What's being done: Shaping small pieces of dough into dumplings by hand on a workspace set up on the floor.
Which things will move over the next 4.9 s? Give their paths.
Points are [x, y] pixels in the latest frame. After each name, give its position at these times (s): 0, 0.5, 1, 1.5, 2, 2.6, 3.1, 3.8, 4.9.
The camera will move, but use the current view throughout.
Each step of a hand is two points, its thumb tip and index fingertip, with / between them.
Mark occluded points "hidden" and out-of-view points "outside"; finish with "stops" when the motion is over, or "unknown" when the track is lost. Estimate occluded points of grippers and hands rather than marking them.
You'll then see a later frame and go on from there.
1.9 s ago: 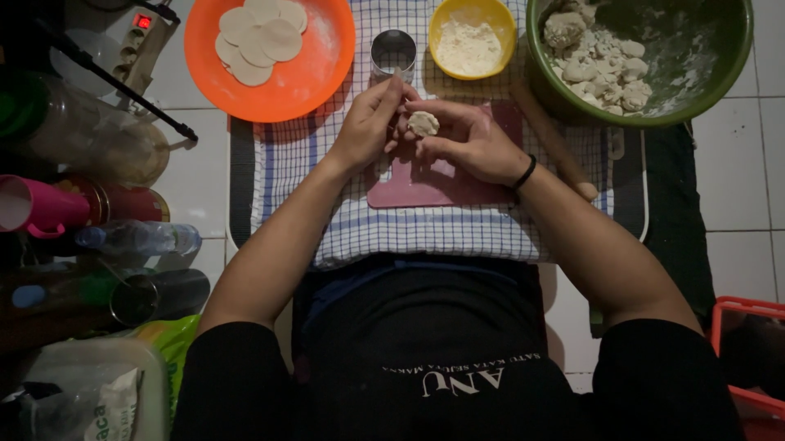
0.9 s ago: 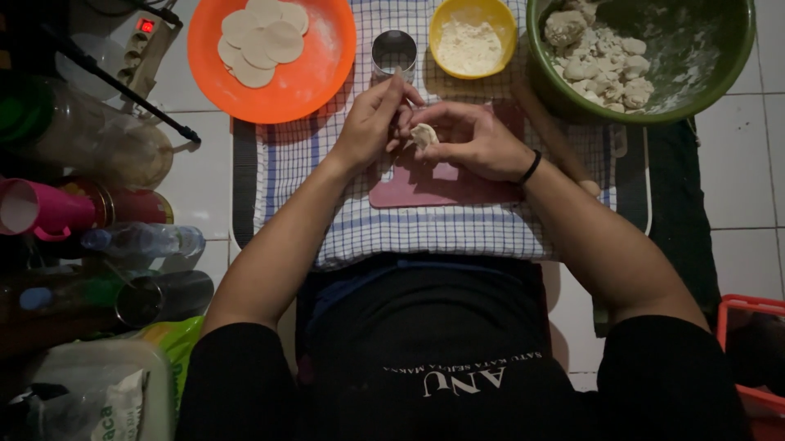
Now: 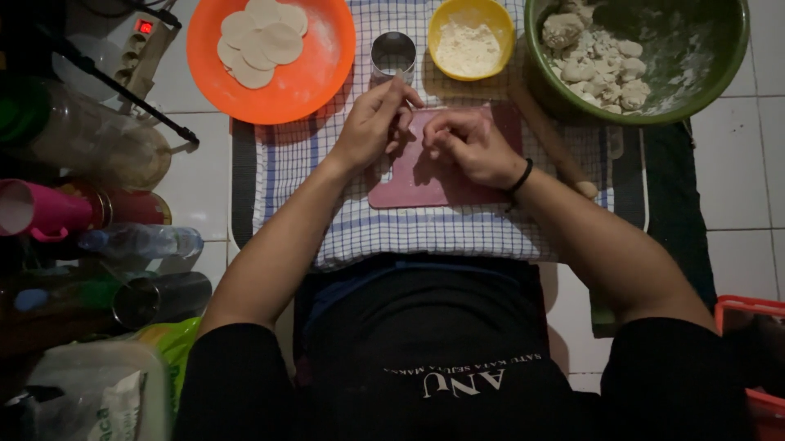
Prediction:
small piece of white dough: [428, 135] [429, 132] [427, 132] [417, 140] [416, 141] [423, 140] [424, 124] [424, 128] [443, 108]
right hand: [432, 139]/[428, 144] [421, 156]/[404, 122] [425, 138]/[412, 134] [425, 145]/[398, 122] [425, 144]/[403, 127] [420, 149]/[410, 143] [422, 154]/[405, 110] [425, 133]/[413, 133] [438, 122]/[435, 97]

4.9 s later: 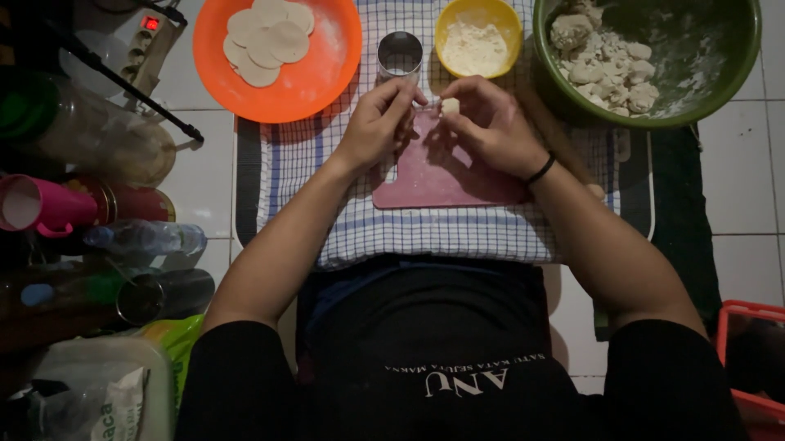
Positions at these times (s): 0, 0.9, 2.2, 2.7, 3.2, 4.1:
left hand: [409, 86]/[423, 106] [398, 77]/[411, 107] [412, 135]/[419, 128] [407, 119]/[400, 116] [415, 91]/[420, 96] [410, 86]/[420, 86]
right hand: [446, 121]/[443, 96] [433, 123]/[424, 104] [445, 106]/[436, 85] [439, 115]/[435, 96] [439, 115]/[425, 96] [427, 141]/[421, 108]

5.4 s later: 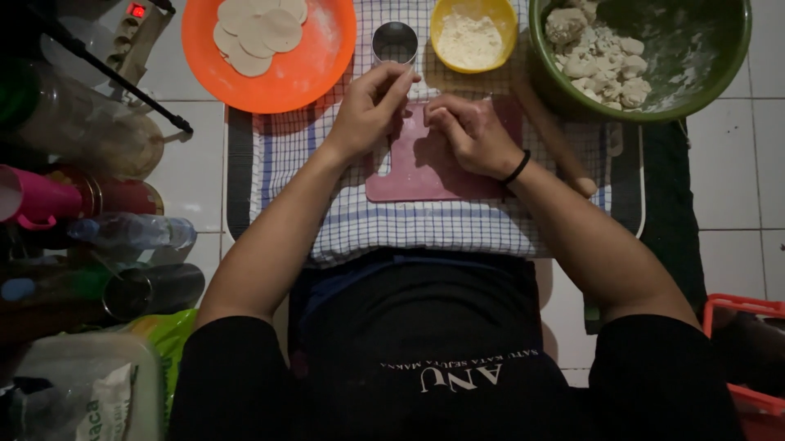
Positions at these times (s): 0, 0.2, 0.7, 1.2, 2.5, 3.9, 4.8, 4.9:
small piece of white dough: [450, 105] [452, 103] [449, 104] [446, 105] [444, 116] [446, 111] [442, 115] [445, 122]
right hand: [437, 113]/[429, 122] [474, 86]/[428, 93] [446, 101]/[430, 98] [442, 110]/[425, 99] [439, 112]/[430, 120] [433, 118]/[424, 117] [426, 133]/[423, 114] [427, 134]/[426, 117]

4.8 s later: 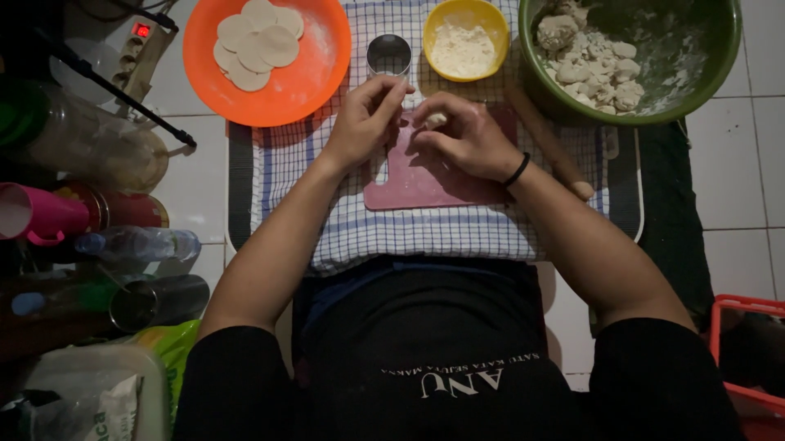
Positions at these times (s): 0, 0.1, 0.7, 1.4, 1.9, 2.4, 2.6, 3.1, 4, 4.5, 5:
right hand: [420, 138]/[417, 120] [421, 139]/[420, 123] [421, 131]/[402, 120] [419, 134]/[407, 117] [419, 136]/[411, 109] [420, 131]/[411, 103] [421, 133]/[411, 102] [425, 126]/[410, 120] stops

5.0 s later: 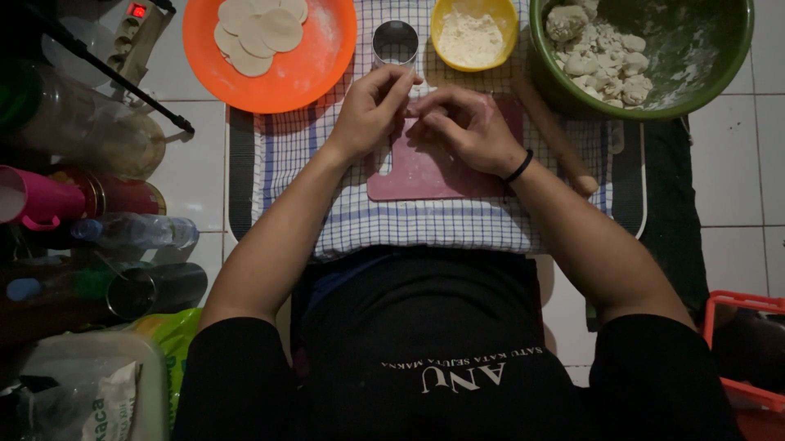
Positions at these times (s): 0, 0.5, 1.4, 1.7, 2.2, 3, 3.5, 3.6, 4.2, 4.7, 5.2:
right hand: [426, 122]/[416, 111] [435, 117]/[417, 110] [439, 105]/[426, 108] [431, 111]/[424, 109] [426, 118]/[426, 114] [434, 106]/[424, 115] [428, 115]/[428, 129] [430, 112]/[430, 131] [433, 110]/[423, 102] [433, 127]/[410, 103] [430, 115]/[419, 98]

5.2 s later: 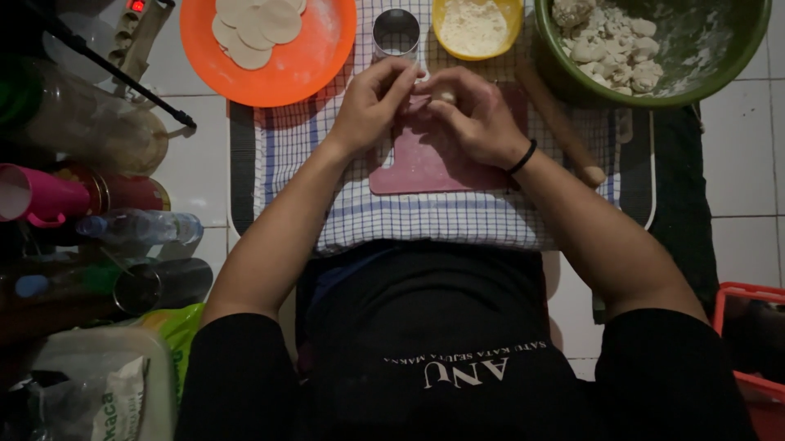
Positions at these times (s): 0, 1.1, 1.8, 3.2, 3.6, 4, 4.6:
right hand: [433, 108]/[421, 90] [433, 112]/[417, 74] [433, 108]/[418, 101] [437, 101]/[416, 101] [429, 117]/[419, 101] [431, 116]/[420, 114] [431, 113]/[423, 95]

